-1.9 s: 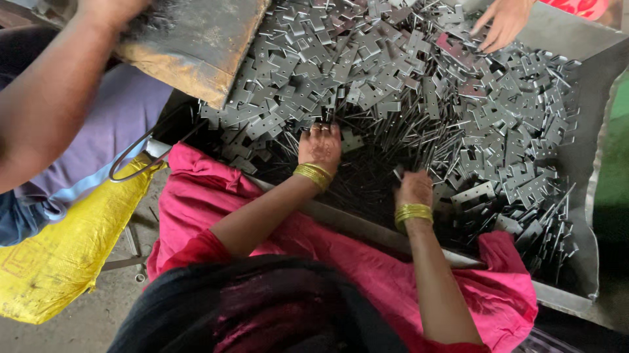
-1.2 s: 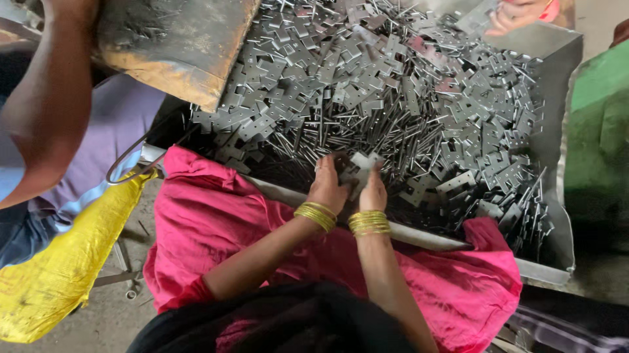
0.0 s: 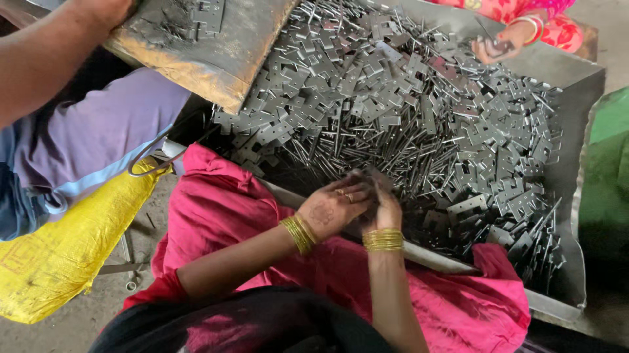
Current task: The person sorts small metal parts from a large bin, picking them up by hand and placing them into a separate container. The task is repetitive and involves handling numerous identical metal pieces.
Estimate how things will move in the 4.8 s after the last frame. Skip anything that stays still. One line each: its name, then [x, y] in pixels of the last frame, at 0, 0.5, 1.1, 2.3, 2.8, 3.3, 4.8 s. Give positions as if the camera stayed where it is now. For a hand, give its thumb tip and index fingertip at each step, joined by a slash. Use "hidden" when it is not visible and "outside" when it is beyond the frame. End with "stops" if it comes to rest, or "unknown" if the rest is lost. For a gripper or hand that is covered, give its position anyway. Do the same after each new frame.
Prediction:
steel hinge plates: [371, 184] [415, 155] [369, 189] [363, 179] [295, 155] [221, 19] [208, 26]
steel hinge plates: hidden hidden hidden hidden [399, 184] [419, 184] [366, 173]
left hand: [355, 208]/[371, 196] [370, 127]/[374, 109] [359, 170]/[363, 161] [361, 186]/[357, 172] [295, 157]/[288, 144] [219, 23]/[199, 6] [355, 174]/[347, 157]
right hand: [386, 178]/[373, 170] [403, 152]/[418, 155] [395, 182]/[383, 179] [439, 216]/[436, 207] [396, 191]/[410, 196] [435, 171]/[433, 169] [374, 171]/[365, 173]

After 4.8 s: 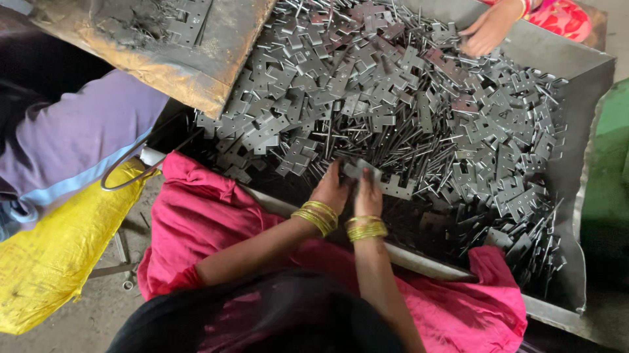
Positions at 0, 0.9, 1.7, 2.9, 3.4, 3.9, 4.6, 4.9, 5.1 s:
steel hinge plates: [361, 172] [245, 53] [201, 29] [201, 29] hidden hidden hidden hidden hidden
steel hinge plates: hidden [393, 166] [388, 182] [306, 162] [268, 59] [228, 30] hidden hidden hidden
steel hinge plates: hidden hidden hidden hidden [364, 187] [357, 181] [345, 182] [372, 191] [378, 191]
left hand: [350, 172]/[341, 155] [239, 61]/[220, 35] [306, 154]/[306, 152] [298, 165]/[297, 155] [254, 71]/[243, 56] [300, 161]/[301, 156] [290, 178]/[294, 164] [308, 187]/[302, 167] [314, 180]/[310, 163]
right hand: [369, 168]/[361, 170] [382, 165]/[398, 169] [397, 167]/[391, 166] [413, 198]/[413, 189] [359, 183]/[383, 192] [352, 183]/[350, 178] [354, 193]/[352, 185] [379, 180]/[372, 174] [383, 178]/[379, 172]

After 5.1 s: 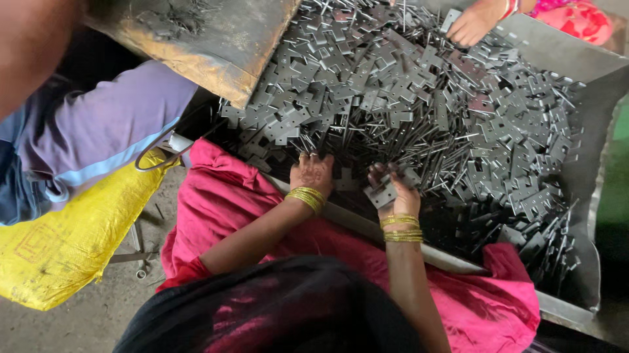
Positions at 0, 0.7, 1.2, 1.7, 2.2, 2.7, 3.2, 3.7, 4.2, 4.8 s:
steel hinge plates: [391, 188] [369, 185] [360, 181] [375, 178] [353, 171] [361, 170] [263, 35] [233, 14] hidden hidden
notched steel hinge leaf: hidden hidden hidden hidden hidden hidden [445, 192] [429, 190] [387, 169] [414, 145]
left hand: [328, 175]/[325, 159] [369, 192]/[367, 177] [358, 191]/[358, 174] [373, 189]/[371, 170] [354, 181]/[349, 162] [360, 183]/[353, 162] [266, 42]/[248, 30] [326, 123]/[325, 115] [360, 179]/[355, 169] [319, 166]/[312, 152]
right hand: [397, 175]/[393, 169] [430, 191]/[424, 197] [500, 241]/[493, 235] [503, 226]/[497, 203] [459, 199]/[463, 190] [484, 228]/[477, 223] [462, 197]/[464, 186] [427, 188]/[430, 183] [386, 176]/[381, 185] [400, 149]/[418, 155]

